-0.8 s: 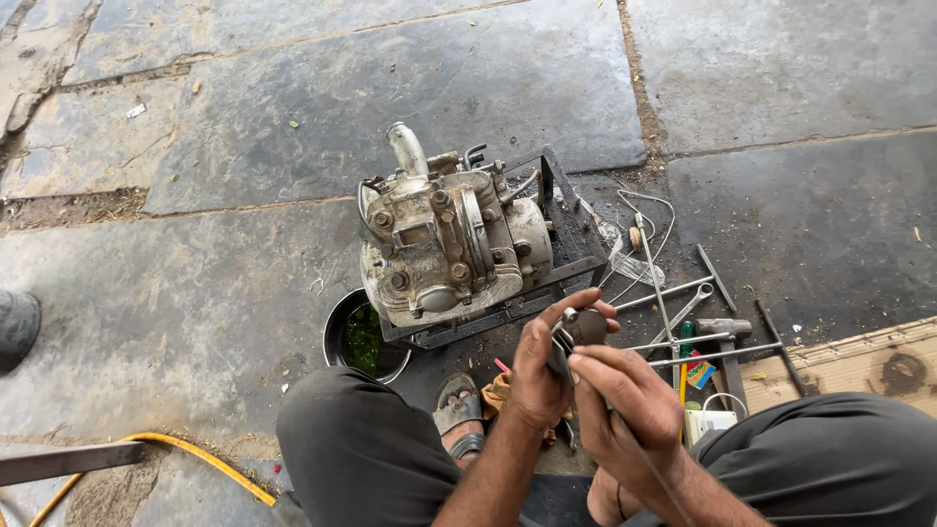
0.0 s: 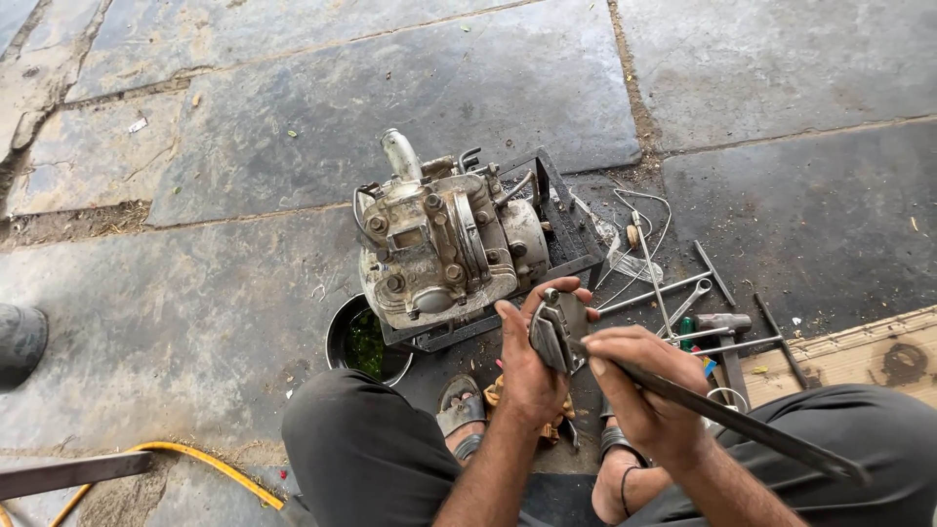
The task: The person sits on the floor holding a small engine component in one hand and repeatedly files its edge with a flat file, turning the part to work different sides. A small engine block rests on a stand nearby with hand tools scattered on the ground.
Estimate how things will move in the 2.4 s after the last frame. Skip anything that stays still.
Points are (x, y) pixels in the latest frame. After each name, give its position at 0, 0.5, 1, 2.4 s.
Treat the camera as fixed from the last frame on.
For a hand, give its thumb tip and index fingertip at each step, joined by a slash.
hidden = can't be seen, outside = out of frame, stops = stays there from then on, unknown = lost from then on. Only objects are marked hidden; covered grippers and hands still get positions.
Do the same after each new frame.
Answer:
long flat metal file blade: (717, 411) (709, 387) (685, 332) (697, 335)
left hand: (493, 306)/(569, 282) (503, 285)/(582, 294) (539, 290)/(589, 306) (511, 275)/(577, 304)
right hand: (596, 354)/(597, 342) (596, 334)/(592, 324) stops

